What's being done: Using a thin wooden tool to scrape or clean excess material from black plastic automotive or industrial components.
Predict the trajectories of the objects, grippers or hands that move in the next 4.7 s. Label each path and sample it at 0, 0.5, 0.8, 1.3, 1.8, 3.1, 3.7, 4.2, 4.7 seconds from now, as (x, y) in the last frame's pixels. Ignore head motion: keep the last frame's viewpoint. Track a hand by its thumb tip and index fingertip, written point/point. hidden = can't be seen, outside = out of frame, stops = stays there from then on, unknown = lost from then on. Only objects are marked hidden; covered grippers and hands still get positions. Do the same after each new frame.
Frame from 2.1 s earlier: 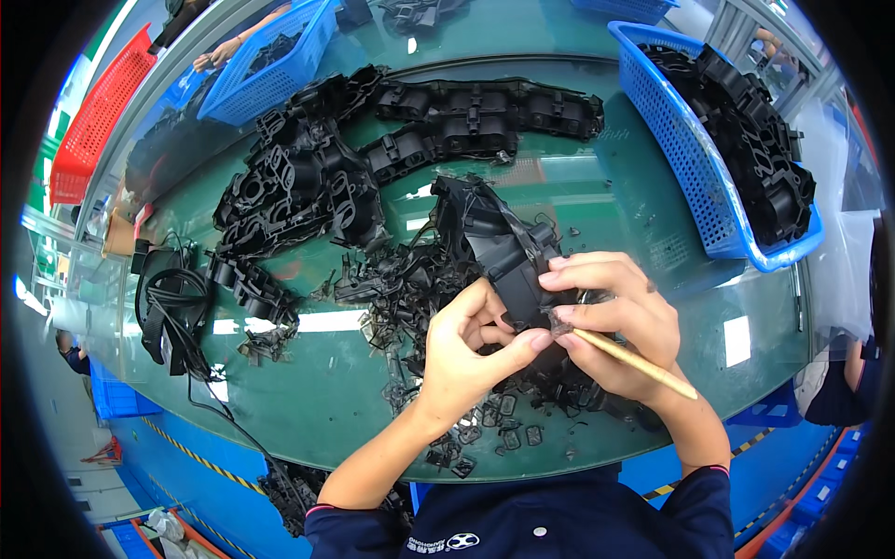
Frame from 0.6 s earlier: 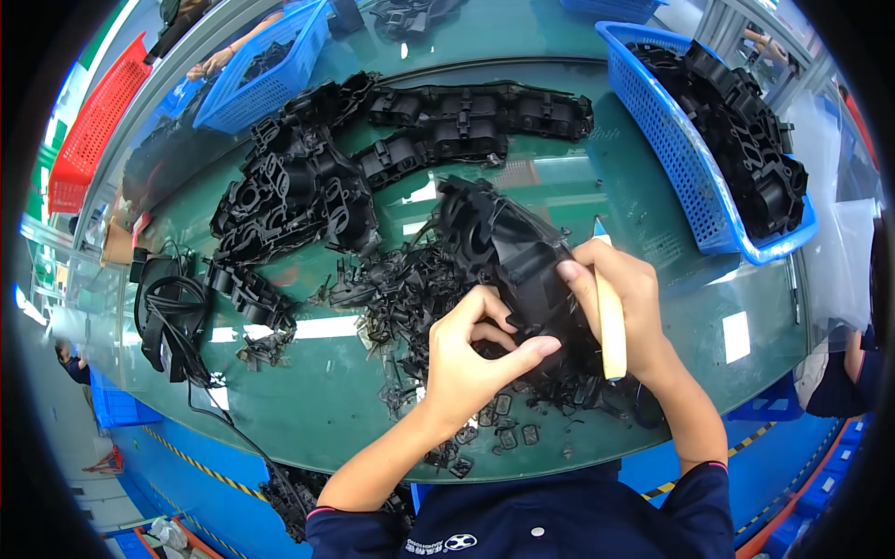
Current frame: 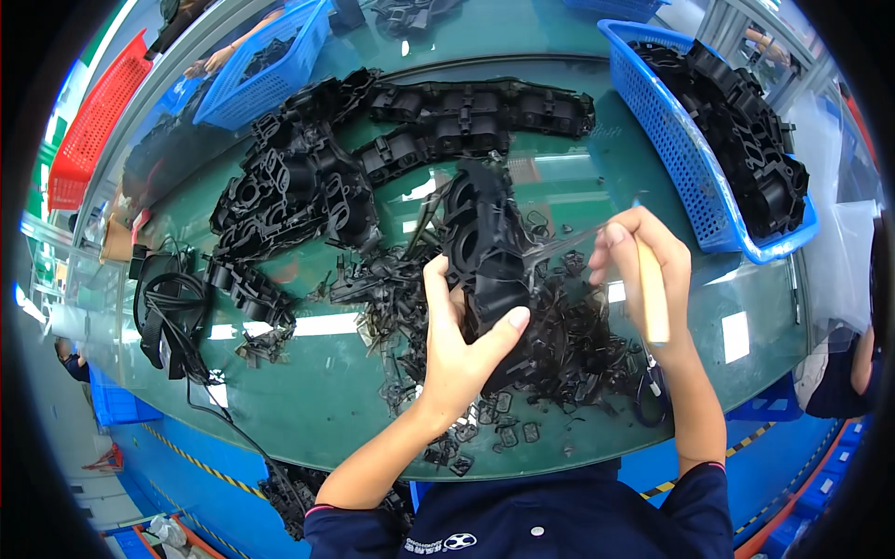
wooden-handled trimming knife: (652, 284) (590, 329) (588, 329) (659, 290) (586, 326) (625, 276) (559, 343) (640, 319) (572, 346)
black molded two-hole component: (501, 307) (498, 319) (508, 311) (508, 338) (512, 340) (502, 329) (490, 320) (497, 322) (498, 322)
black molded two-hole component: (480, 221) (473, 217) (492, 224) (506, 230) (507, 237) (497, 226) (446, 222) (452, 221) (454, 221)
left hand: (524, 308)/(462, 252) (524, 320)/(441, 245) (518, 312)/(461, 252) (490, 296)/(484, 257) (499, 293)/(491, 256) (527, 323)/(461, 249) (466, 283)/(427, 245) (470, 288)/(430, 244) (473, 289)/(434, 247)
right hand: (602, 237)/(599, 251) (527, 322)/(544, 283) (541, 295)/(553, 283) (600, 249)/(605, 244) (543, 317)/(544, 301) (583, 249)/(576, 266) (510, 336)/(538, 313) (566, 296)/(567, 318) (517, 324)/(524, 314)

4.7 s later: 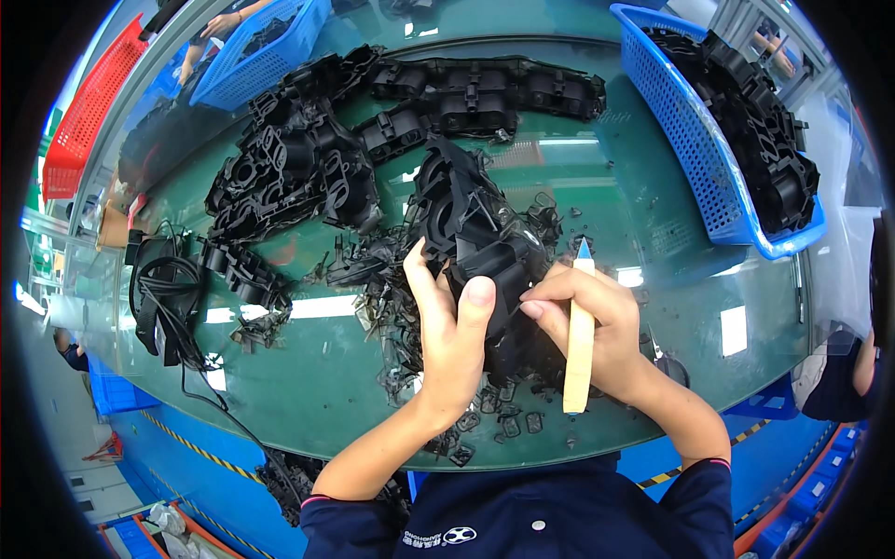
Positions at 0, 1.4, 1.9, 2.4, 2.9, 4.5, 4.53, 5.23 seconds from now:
wooden-handled trimming knife: (580, 335) hidden (627, 341) (638, 343) (617, 380) (597, 306) (596, 306) (635, 286)
black molded two-hole component: (503, 307) (530, 328) (519, 313) (514, 312) (513, 308) (503, 295) (499, 293) (492, 278)
black molded two-hole component: (459, 200) (553, 231) (535, 205) (536, 209) (536, 208) (553, 216) (552, 213) (524, 186)
left hand: (479, 272)/(436, 227) (547, 348)/(524, 239) (552, 338)/(496, 221) (542, 333)/(499, 218) (544, 332)/(501, 218) (520, 321)/(499, 243) (517, 320)/(498, 244) (508, 296)/(487, 236)

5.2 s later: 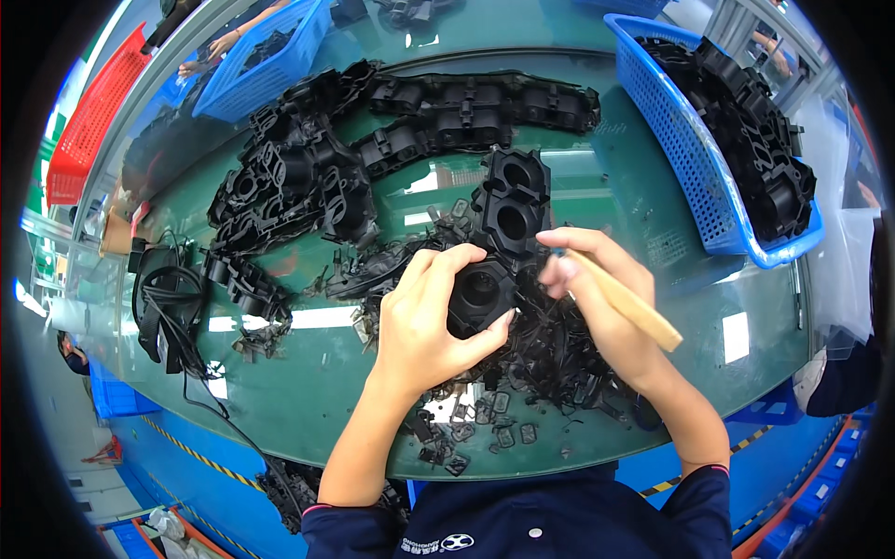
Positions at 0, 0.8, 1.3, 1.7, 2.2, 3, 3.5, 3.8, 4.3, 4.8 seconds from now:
wooden-handled trimming knife: (624, 300) (616, 285) (622, 285) (629, 279) (620, 280) (585, 328) (673, 233) (667, 267) (612, 340) (601, 360)
black molded two-hole component: (482, 293) (483, 297) (483, 297) (480, 297) (487, 298) (500, 306) (416, 312) (457, 320) (488, 330) (495, 331)
black molded two-hole component: (513, 203) (533, 203) (531, 202) (531, 201) (505, 205) (521, 204) (557, 241) (563, 283) (564, 256) (564, 256)
left hand: (499, 311)/(477, 253) (501, 310)/(478, 255) (502, 311)/(480, 257) (504, 312)/(476, 256) (511, 315)/(481, 260) (509, 321)/(496, 271) (345, 262)/(423, 228) (418, 280)/(474, 243) (444, 286)/(495, 248) (478, 302)/(500, 252)
right hand: (569, 263)/(550, 242) (552, 280)/(555, 273) (558, 289)/(561, 282) (568, 286)/(573, 278) (557, 287)/(561, 279) (540, 290)/(549, 283) (615, 221)/(619, 221) (598, 269)/(605, 256) (533, 342)/(543, 329) (526, 339)/(540, 336)

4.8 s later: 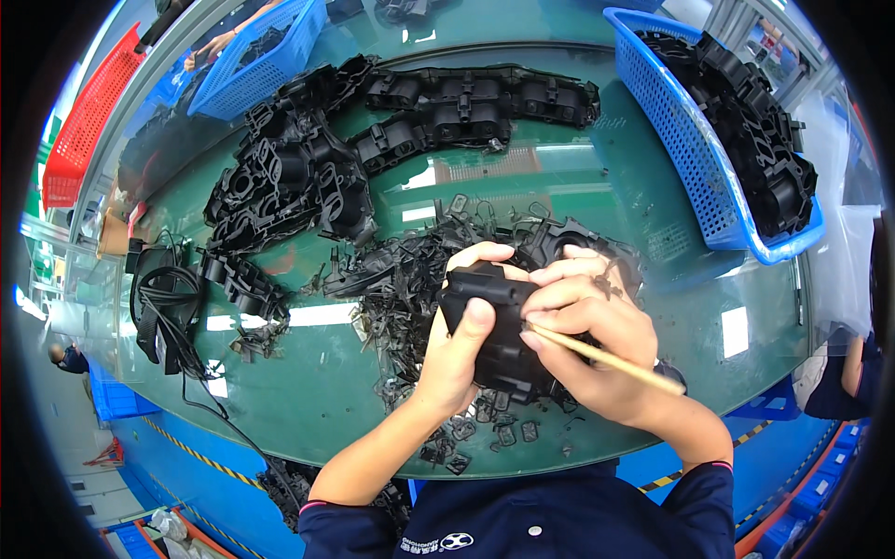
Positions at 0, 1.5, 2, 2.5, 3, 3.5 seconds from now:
wooden-handled trimming knife: (604, 358) (598, 374) (647, 278) (632, 316) (605, 375) (608, 402)
black molded two-hole component: (496, 328) (467, 305) (462, 277) (471, 298) (499, 357) (501, 361)
left hand: (480, 300)/(501, 248) (383, 267)/(455, 243) (415, 245)/(464, 224) (430, 258)/(470, 240) (481, 270)/(534, 304) (498, 274)/(540, 318)
right hand: (528, 336)/(543, 333) (535, 330)/(544, 328) (579, 267)/(584, 263) (558, 314)/(564, 295) (530, 363)/(536, 355) (532, 356)/(530, 355)

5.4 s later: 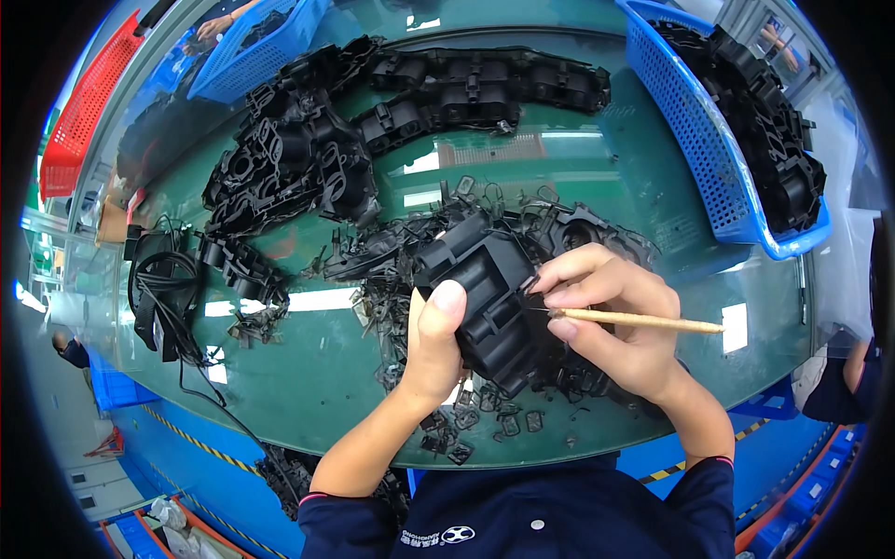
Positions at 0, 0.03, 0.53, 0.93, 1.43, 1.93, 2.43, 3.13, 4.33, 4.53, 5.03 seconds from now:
wooden-handled trimming knife: (632, 320) (632, 319) (635, 327) (635, 331) (693, 234) (657, 252) (710, 279) (624, 302) (647, 358) (633, 368) (658, 321)
black molded two-hole component: (487, 300) (486, 300) (491, 299) (491, 300) (490, 310) (570, 335) (543, 314) (532, 296) (413, 251) (402, 248) (449, 266)
left hand: (454, 279)/(498, 247) (455, 279)/(498, 248) (466, 280)/(493, 253) (474, 289)/(486, 251) (462, 320)/(486, 240) (601, 411)/(561, 265) (568, 331)/(540, 260) (549, 309)/(508, 233) (392, 228)/(386, 208) (367, 226)/(379, 207) (405, 249)/(460, 207)
right hand: (550, 319)/(560, 304) (550, 320)/(560, 305) (553, 323)/(567, 314) (555, 322)/(565, 310) (628, 212)/(628, 208) (616, 223)/(611, 215) (642, 219)/(632, 189) (588, 250)/(604, 245) (572, 373)/(595, 373) (541, 396)/(588, 370) (607, 294)/(562, 267)

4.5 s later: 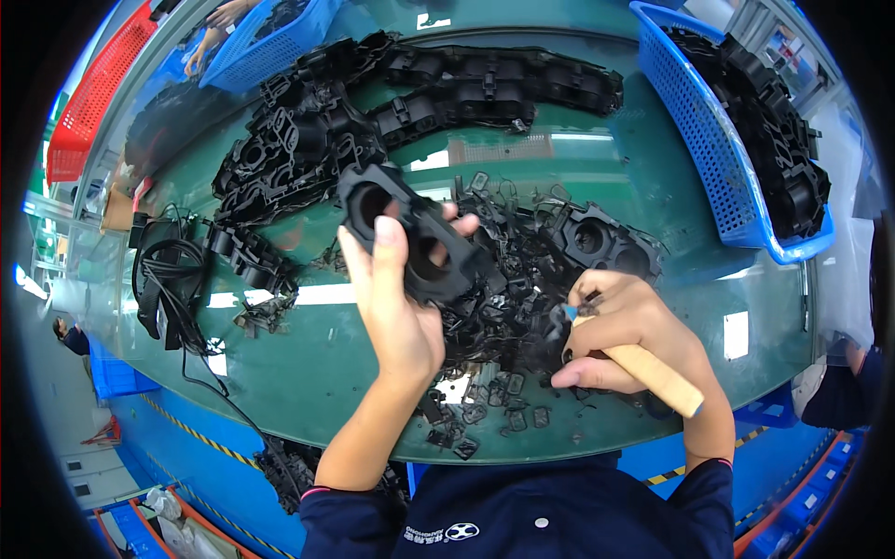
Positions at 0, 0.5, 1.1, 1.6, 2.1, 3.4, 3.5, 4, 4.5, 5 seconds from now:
wooden-handled trimming knife: (640, 363) (666, 316) (650, 329) (657, 315) (661, 318) (670, 335) (674, 326) (673, 298) (656, 314) (648, 341)
black molded two-hole component: (417, 240) (463, 259) (486, 267) (517, 283) (529, 290) (519, 278) (520, 277) (512, 278) (517, 274) (515, 282)
left hand: (383, 217)/(394, 200) (422, 241)/(474, 202) (516, 302)/(471, 193) (544, 324)/(495, 199) (553, 330)/(508, 205) (538, 300)/(509, 209) (540, 301)/(512, 211) (540, 307)/(496, 203) (564, 322)/(499, 211) (551, 331)/(492, 227)
right hand: (550, 390)/(596, 365) (619, 289)/(574, 263) (577, 316)/(593, 295) (579, 323)/(597, 316) (582, 330)/(606, 322) (602, 287)/(620, 295) (604, 279)/(621, 284) (600, 292)/(611, 282) (582, 300)/(594, 287) (576, 316)/(592, 320)

